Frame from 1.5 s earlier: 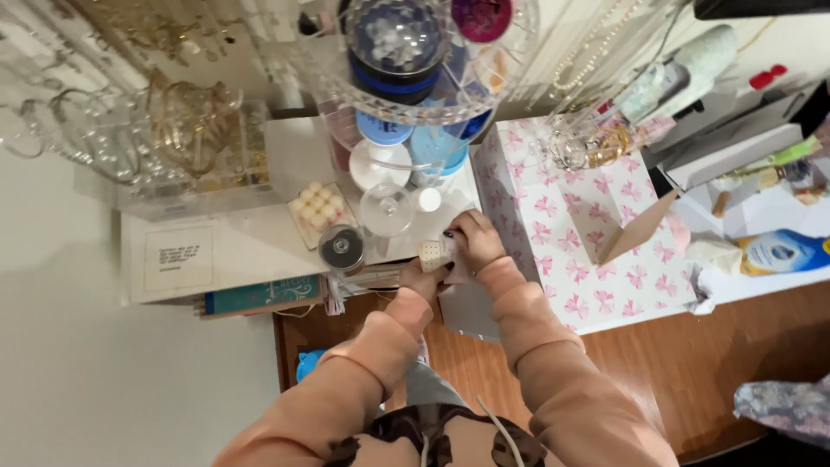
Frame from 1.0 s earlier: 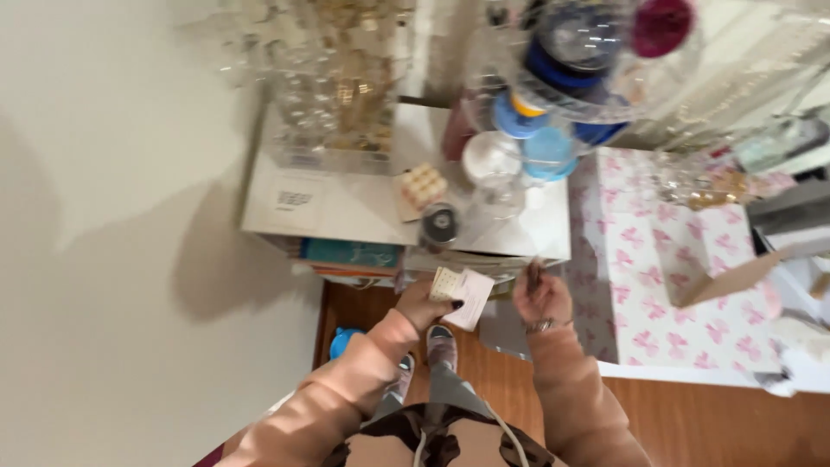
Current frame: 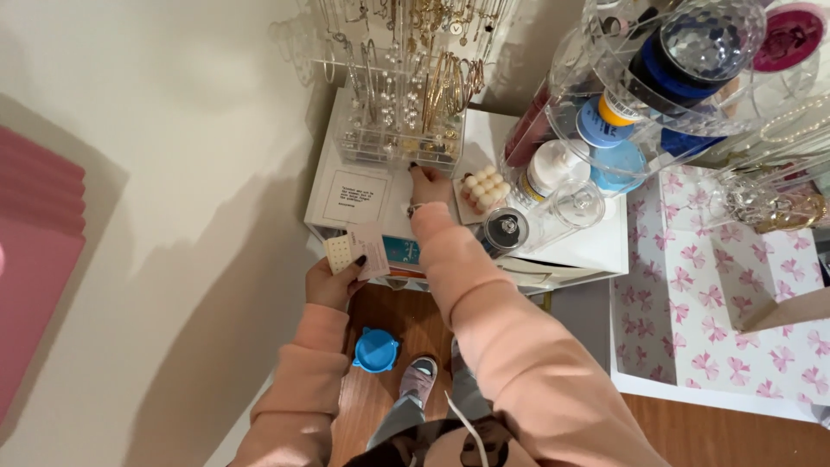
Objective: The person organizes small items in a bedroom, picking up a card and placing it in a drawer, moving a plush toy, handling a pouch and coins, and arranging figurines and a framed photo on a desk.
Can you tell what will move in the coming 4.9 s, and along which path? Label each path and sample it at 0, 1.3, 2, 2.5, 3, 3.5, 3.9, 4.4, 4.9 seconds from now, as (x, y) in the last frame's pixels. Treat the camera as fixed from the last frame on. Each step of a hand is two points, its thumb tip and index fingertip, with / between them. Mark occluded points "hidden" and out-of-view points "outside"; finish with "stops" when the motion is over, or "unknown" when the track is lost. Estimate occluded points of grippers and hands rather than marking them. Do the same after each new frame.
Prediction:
small earring backing cards: (355, 253) (365, 286) (354, 258) (324, 270) (371, 260) (380, 225) (380, 205) (392, 187) (406, 169)
clear acrylic jewelry drawer: (399, 152) (402, 174) (396, 209) (385, 197) (385, 197) (385, 197) (385, 197) (393, 169) (397, 159)
left hand: (365, 257)/(355, 252) (375, 276)/(364, 269) (380, 242)/(364, 231) (370, 256)/(359, 245) (396, 245)/(387, 236) (394, 225)/(383, 218) (401, 208)/(383, 204) (406, 208)/(394, 204) (403, 192)/(396, 192)
right hand: (413, 167)/(415, 169) (404, 190)/(408, 193) (405, 246)/(408, 249) (440, 138)/(420, 157) (439, 178)/(446, 142) (438, 208)/(443, 150) (443, 195)/(440, 148) (444, 210)/(441, 152) (447, 178)/(440, 150)

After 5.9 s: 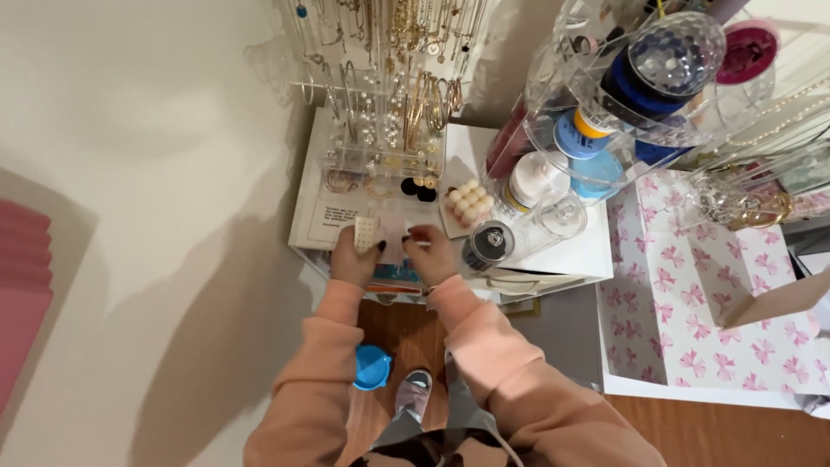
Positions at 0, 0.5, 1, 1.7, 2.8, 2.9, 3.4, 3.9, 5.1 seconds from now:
small earring backing cards: (380, 237) (407, 232) (396, 226) (396, 226) (396, 226) (396, 226) (391, 263) (412, 303) outside
clear acrylic jewelry drawer: (380, 184) (380, 184) (370, 183) (374, 191) (382, 163) (382, 163) (382, 163) (382, 163) hidden
left hand: (377, 239)/(361, 225) (383, 225)/(352, 213) (377, 199)/(374, 206) (378, 207)/(375, 206) (336, 240)/(332, 219) (322, 248)/(323, 228) (352, 269)/(347, 228) (386, 241)/(388, 252) outside
right hand: (408, 243)/(412, 230) (413, 229)/(423, 200) (397, 169)/(427, 138) (396, 161)/(427, 129) (389, 227)/(406, 183) (376, 262)/(380, 209) (396, 260)/(382, 239) (397, 270)/(391, 260) outside

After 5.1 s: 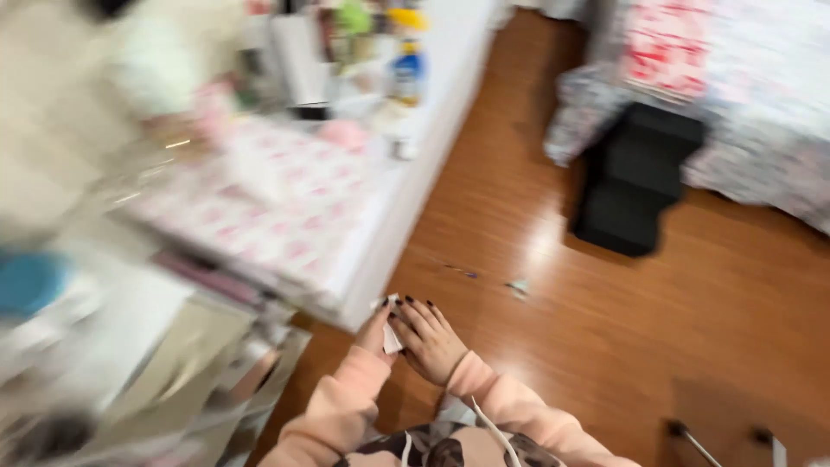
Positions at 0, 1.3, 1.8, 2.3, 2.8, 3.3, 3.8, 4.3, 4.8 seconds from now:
small earring backing cards: (392, 327) outside outside outside outside outside outside hidden hidden
left hand: (389, 301)/(397, 301) outside outside outside outside outside outside outside outside
right hand: (407, 348)/(392, 317) outside outside outside outside outside outside outside outside

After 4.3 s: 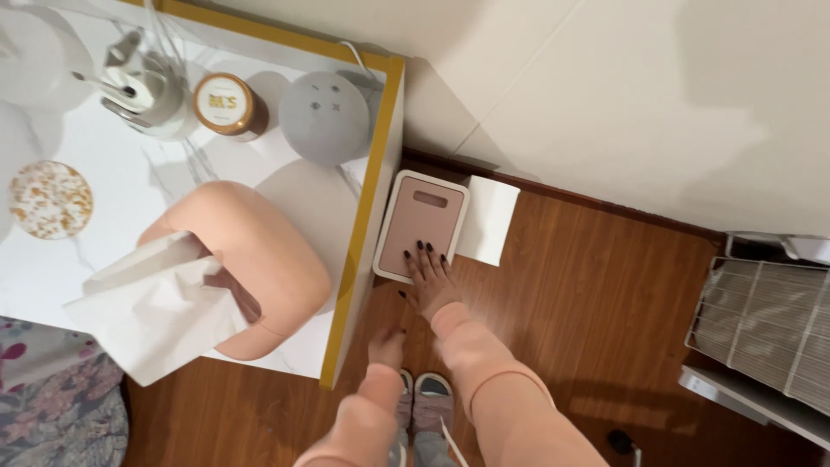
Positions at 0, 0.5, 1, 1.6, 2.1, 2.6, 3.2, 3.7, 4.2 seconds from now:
left hand: (403, 332)/(388, 323) (419, 367)/(419, 354) outside outside outside outside outside outside outside
right hand: (405, 294)/(407, 256) (429, 399)/(431, 349) outside outside outside outside outside outside outside

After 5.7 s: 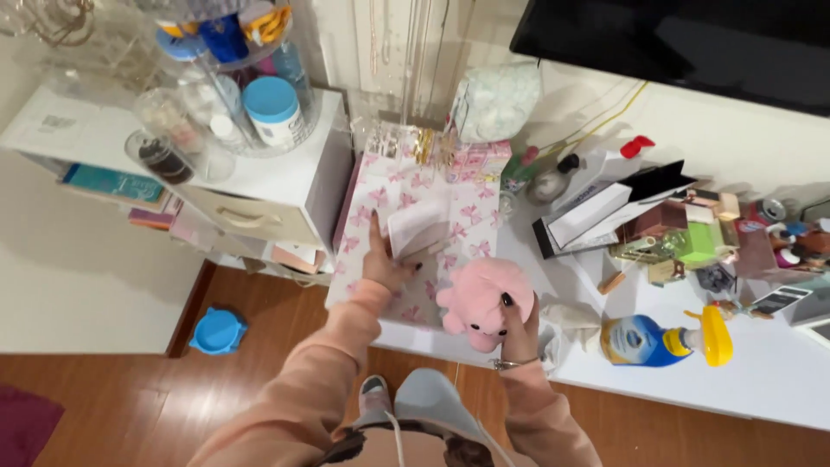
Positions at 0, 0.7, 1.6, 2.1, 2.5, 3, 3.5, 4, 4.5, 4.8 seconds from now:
pink octopus plush: (486, 301) (451, 264) (353, 261) (322, 162) (245, 47) outside outside outside hidden hidden
white quote card on wooden stand: (419, 228) (346, 181) (269, 151) (265, 145) stops
left hand: (415, 267)/(371, 214) (358, 219)/(303, 180) (271, 187)/(236, 157) (222, 197)/(181, 180) (178, 187)/(148, 168) (183, 196)/(164, 179) (194, 202)/(178, 182) (255, 197)/(247, 177) (394, 228)/(393, 216) (449, 242)/(451, 230)
right hand: (507, 297)/(532, 285) (460, 249)/(485, 231) (361, 252)/(379, 230) (330, 146)/(357, 124) unknown

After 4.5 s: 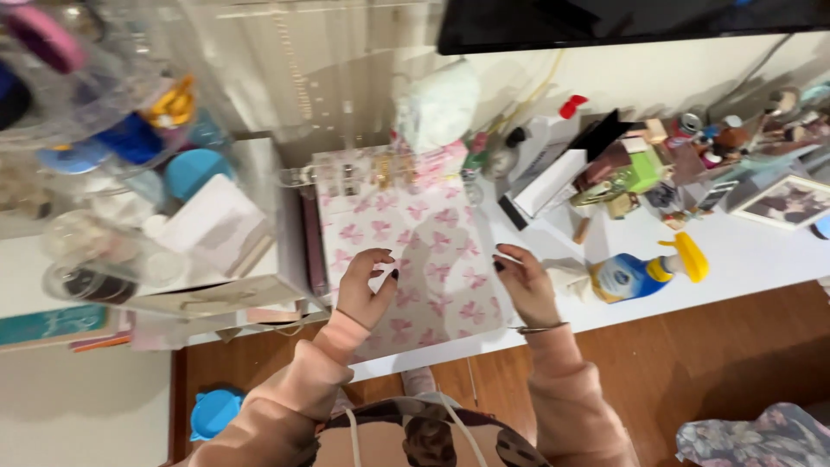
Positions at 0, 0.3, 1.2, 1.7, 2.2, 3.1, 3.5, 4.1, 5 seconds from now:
mint green drawstring pouch: (437, 106) (437, 106) (448, 96) (533, 97) (574, 80) (594, 126) (616, 131) (640, 125) (651, 150)
left hand: (394, 273)/(389, 262) (449, 265)/(447, 253) (431, 266)/(426, 255) (441, 266)/(436, 255) (439, 270)/(434, 259) (463, 261)/(459, 249) (479, 234)/(472, 212) (490, 199)/(478, 156) (471, 110)/(456, 92)
right hand: (499, 273)/(501, 249) (510, 273)/(519, 250) (429, 126)/(481, 71) (500, 119)/(578, 80) (544, 107)/(628, 64) (555, 141)/(629, 140) (572, 153)/(653, 146) (602, 163)/(688, 142) (621, 191)/(704, 169)

